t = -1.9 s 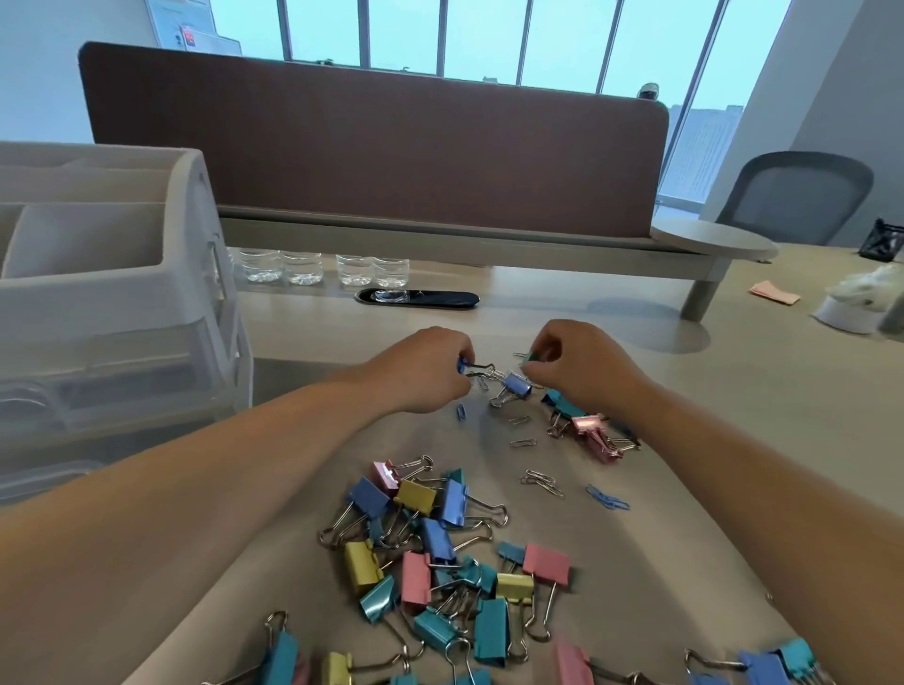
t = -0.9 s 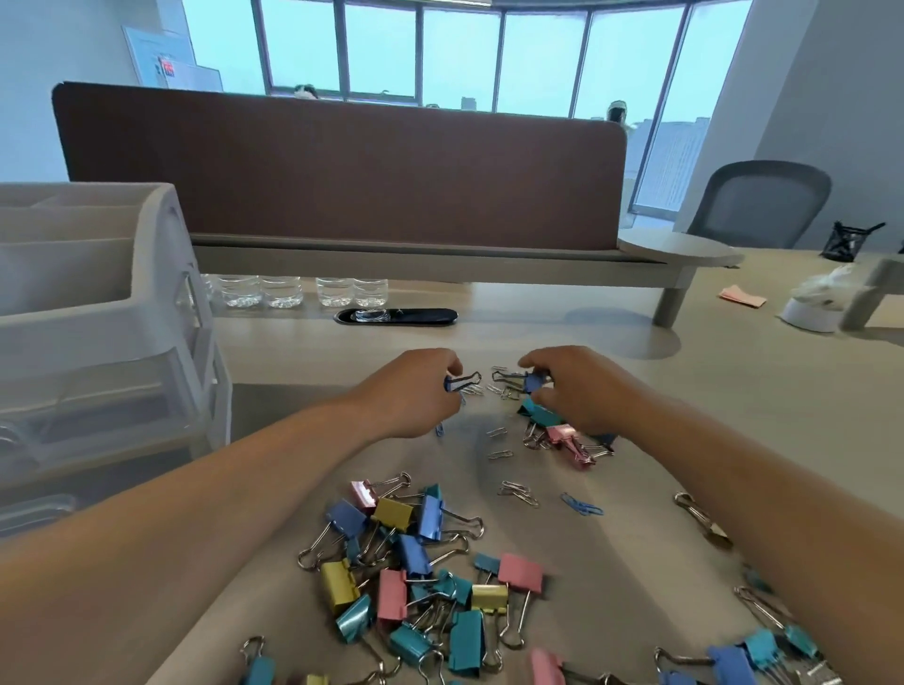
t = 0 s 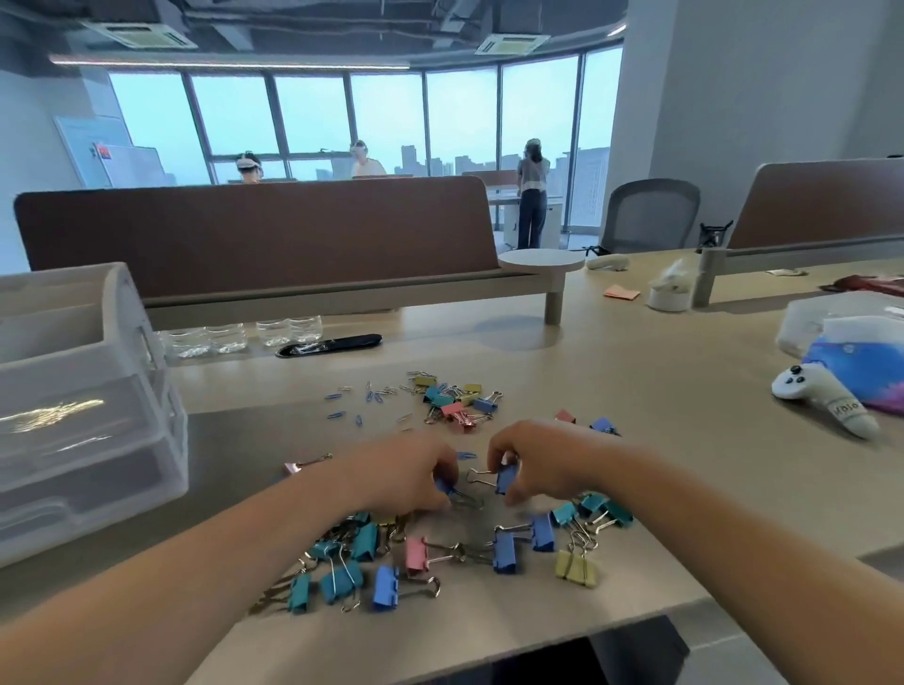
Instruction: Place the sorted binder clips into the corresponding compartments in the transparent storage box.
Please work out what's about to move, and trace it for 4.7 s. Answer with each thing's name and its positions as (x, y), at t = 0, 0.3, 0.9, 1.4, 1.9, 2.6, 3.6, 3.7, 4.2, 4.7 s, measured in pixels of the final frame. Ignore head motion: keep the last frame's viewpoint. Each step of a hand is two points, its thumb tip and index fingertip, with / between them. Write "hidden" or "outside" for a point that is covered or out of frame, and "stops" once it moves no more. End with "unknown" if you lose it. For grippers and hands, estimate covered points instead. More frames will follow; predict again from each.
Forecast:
blue binder clip: (444, 486) (447, 519) stops
blue binder clip: (506, 477) (503, 497) stops
pink binder clip: (453, 411) (453, 411) (453, 411) (453, 407) (422, 383) (489, 463) (469, 493) stops
pink binder clip: (465, 421) (465, 421) (465, 421) (470, 414) hidden hidden (521, 475) stops
left hand: (456, 498)/(461, 481) (476, 509)/(465, 499) (444, 410)/(456, 390) (445, 415)/(452, 406) (433, 388)/(438, 381) (505, 476)/(503, 459) (447, 405)/(446, 384) (450, 410)/(445, 392) (437, 398)/(428, 402) (436, 387)/(431, 384)
right hand: (499, 501)/(489, 467) (490, 508)/(487, 478) (494, 413)/(484, 405) (461, 425)/(467, 412) (469, 396)/(472, 398) (515, 458)/(505, 440) (466, 397)/(468, 381) (458, 397)/(464, 384) (464, 397)/(468, 393) (474, 386)/(472, 392)

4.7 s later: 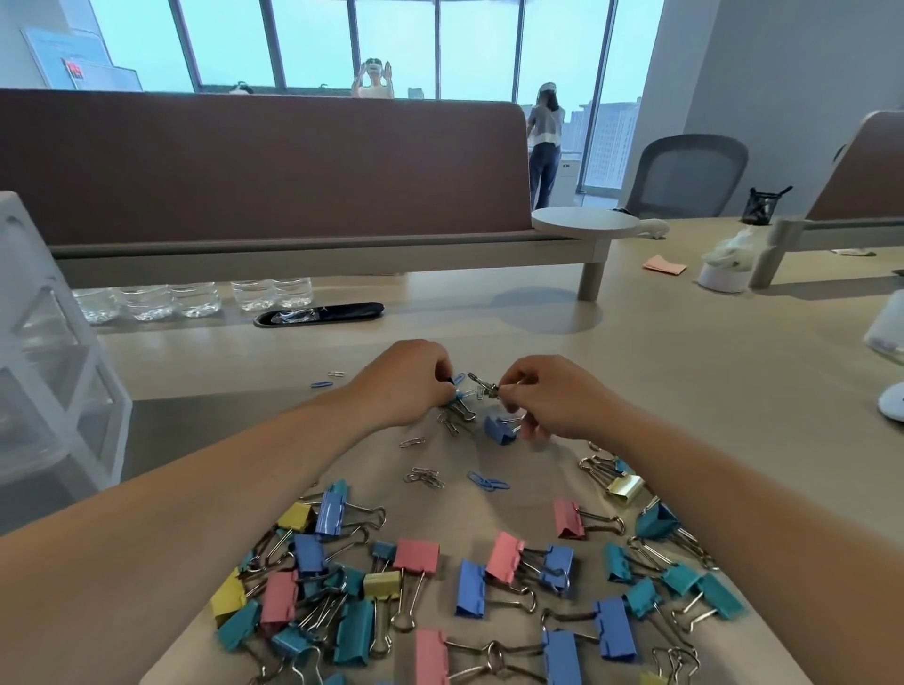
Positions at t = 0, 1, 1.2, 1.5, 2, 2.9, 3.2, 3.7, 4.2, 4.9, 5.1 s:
teal binder clips: (455, 397) (445, 399) (441, 396) (428, 375) (465, 395) (600, 475) (588, 505) stops
yellow binder clip: (497, 391) (501, 386) (500, 387) (493, 387) (523, 401) (639, 463) (639, 464) hidden hidden hidden hidden
blue binder clip: (499, 429) (499, 429) (499, 429) (499, 429) (499, 429) (499, 429) (499, 429) (499, 429) (513, 440) (546, 463) (546, 463)
left hand: (453, 385)/(447, 380) (432, 396)/(446, 387) (428, 400)/(437, 390) (427, 382)/(437, 385) (455, 389)/(472, 392) (614, 490)/(600, 454) (597, 466)/(609, 452) (484, 403)/(498, 399) (447, 391)/(462, 389) (381, 350)/(399, 342) (374, 352)/(393, 348)
right hand: (504, 388)/(501, 394) (516, 372)/(514, 397) (516, 374)/(515, 401) (512, 371)/(507, 399) (541, 381)/(535, 407) (631, 464)/(633, 455) (638, 468)/(645, 455) (581, 419)/(586, 416) (500, 431)/(496, 425) (443, 362)/(444, 355) (428, 361)/(431, 348)

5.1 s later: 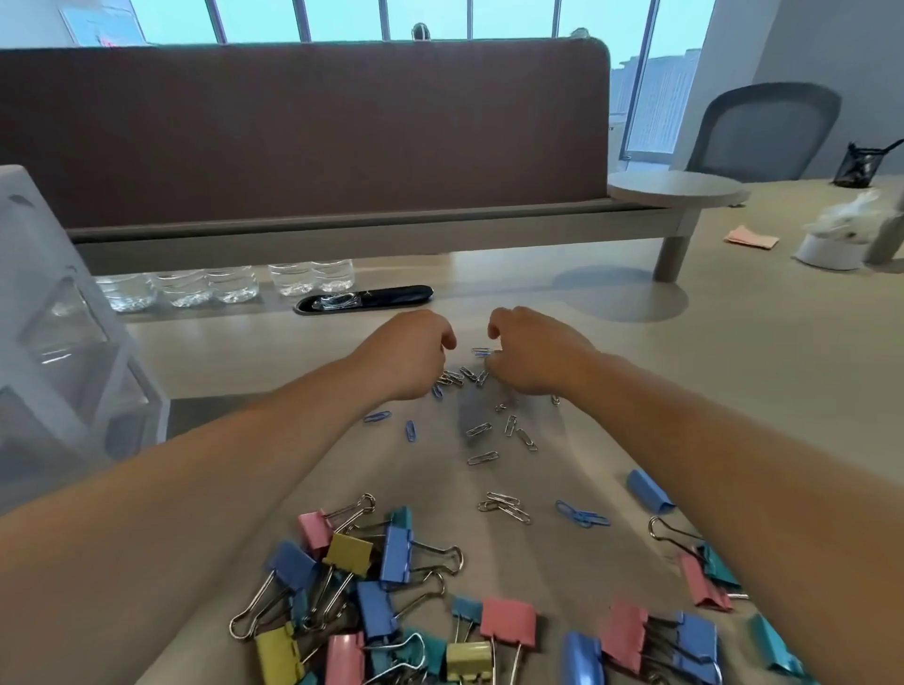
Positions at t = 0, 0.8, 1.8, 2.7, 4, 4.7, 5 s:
yellow binder clip: (516, 380) (602, 454) hidden (638, 504) stops
bunch of silver paper clips: (504, 506) (504, 506) (508, 502) (483, 441) (487, 431) (487, 438) (488, 439)
left hand: (431, 345)/(451, 339) (516, 416)/(525, 408) (516, 515)/(504, 475) (466, 459)/(463, 404) (487, 443)/(478, 425) (474, 440)/(473, 436) (459, 429)/(463, 434)
right hand: (493, 356)/(495, 339) (594, 427)/(585, 436) (566, 494)/(566, 488) (513, 437)/(509, 401) (494, 435)/(485, 417) (517, 426)/(517, 441) (508, 426)/(507, 440)

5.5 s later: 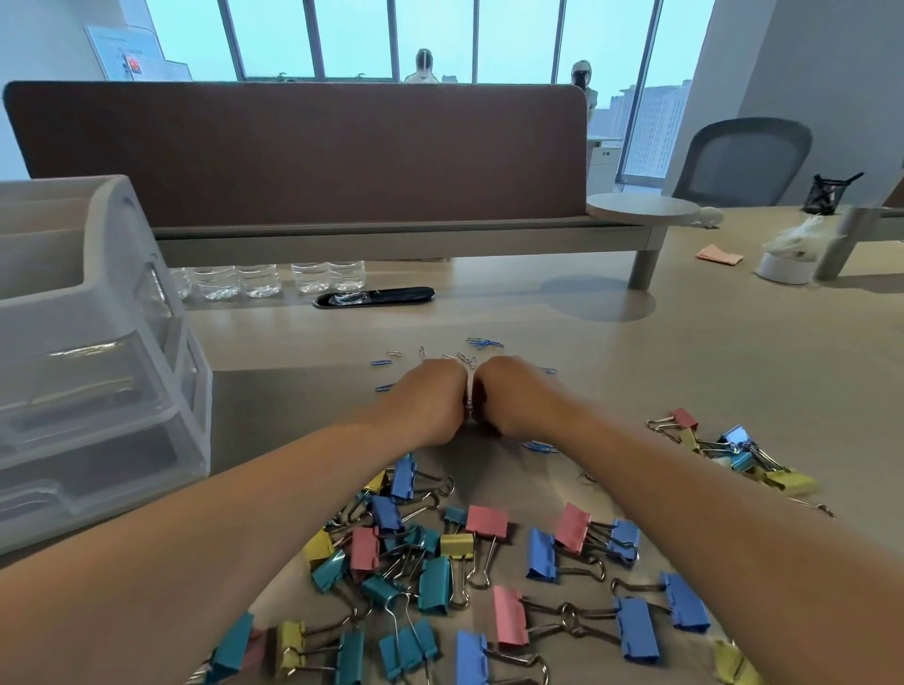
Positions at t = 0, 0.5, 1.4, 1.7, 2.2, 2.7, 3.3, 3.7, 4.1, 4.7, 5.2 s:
bunch of silver paper clips: (469, 410) (469, 403) (419, 322) (249, 264) outside outside outside outside hidden hidden hidden
bunch of silver paper clips: (452, 361) (452, 361) (452, 361) (452, 361) (452, 361) (452, 361) (452, 361) (452, 361) (452, 361) (438, 358) (431, 358)
left hand: (449, 401)/(453, 410) (456, 402)/(455, 404) (396, 319)/(403, 338) (218, 258)/(229, 282) outside outside (83, 233)/(103, 258) (348, 319)/(367, 330) (384, 343)/(393, 337) (403, 352)/(408, 345) (416, 352)/(425, 346)
right hand: (493, 402)/(498, 410) (488, 403)/(493, 409) (417, 319)/(424, 328) (233, 265)/(249, 272) outside outside (191, 269)/(189, 279) (426, 317)/(422, 324) (467, 355)/(465, 351) (444, 360)/(450, 350) (443, 353)/(437, 353)

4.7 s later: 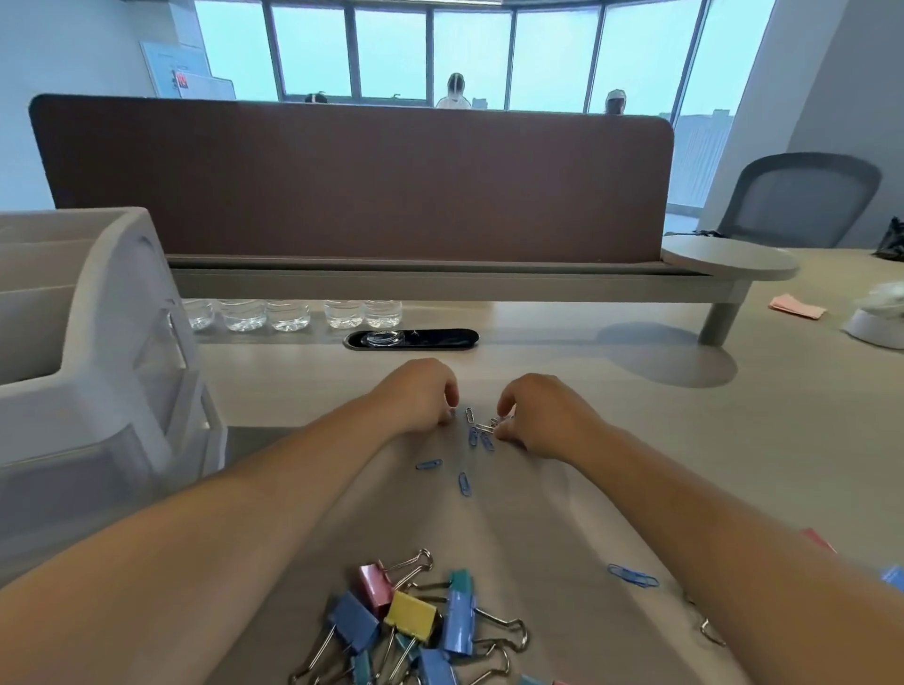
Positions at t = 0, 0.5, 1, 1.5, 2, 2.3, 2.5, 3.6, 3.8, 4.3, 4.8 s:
bunch of silver paper clips: (489, 425) (479, 424) (479, 427) (498, 429) (532, 450) (536, 457) (540, 458) (538, 443) stops
left hand: (447, 414)/(453, 404) (463, 415)/(473, 408) (470, 419)/(472, 415) (475, 417)/(474, 418) (502, 429)/(503, 429) (524, 451)/(524, 448) (529, 454)/(531, 448) (525, 442)/(539, 428) (525, 442)/(535, 432) (521, 443)/(528, 442) (527, 438)/(530, 443)
right hand: (496, 428)/(502, 415) (494, 419)/(487, 418) (491, 425)/(489, 423) (520, 433)/(520, 437) (551, 438)/(556, 445) (575, 426)/(580, 430) (581, 434)/(589, 441) (558, 444)/(560, 449) (564, 445)/(561, 451) (570, 444)/(576, 456) (558, 444)/(559, 449)

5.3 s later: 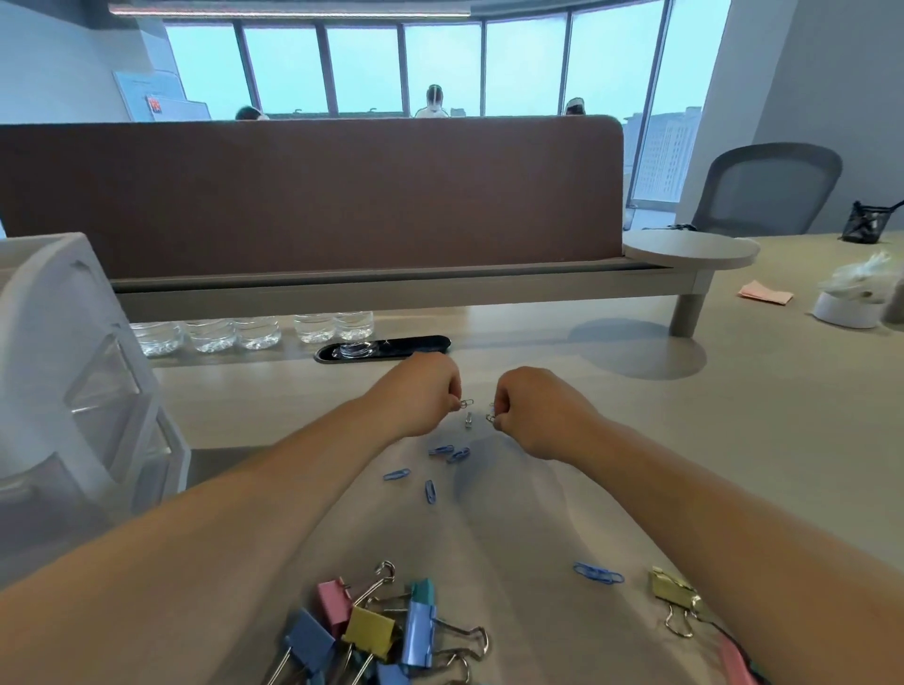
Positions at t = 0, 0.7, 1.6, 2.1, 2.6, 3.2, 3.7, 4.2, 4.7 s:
bunch of silver paper clips: (489, 417) (508, 395) (510, 405) (519, 412) (512, 432) (520, 432) (555, 423) (578, 450) (571, 456)
left hand: (457, 397)/(456, 399) (471, 408)/(467, 408) (446, 418)/(458, 417) (460, 414)/(457, 424) (454, 423)/(456, 425) (447, 429)/(450, 430) (464, 424)/(466, 430) (527, 435)/(520, 435) (521, 438)/(525, 440)
right hand: (498, 416)/(502, 417) (521, 395)/(519, 395) (535, 414)/(538, 409) (533, 409)/(551, 426) (530, 427)/(532, 435) (535, 426)/(541, 437) (572, 423)/(587, 431) (602, 439)/(619, 446) (583, 444)/(598, 448)

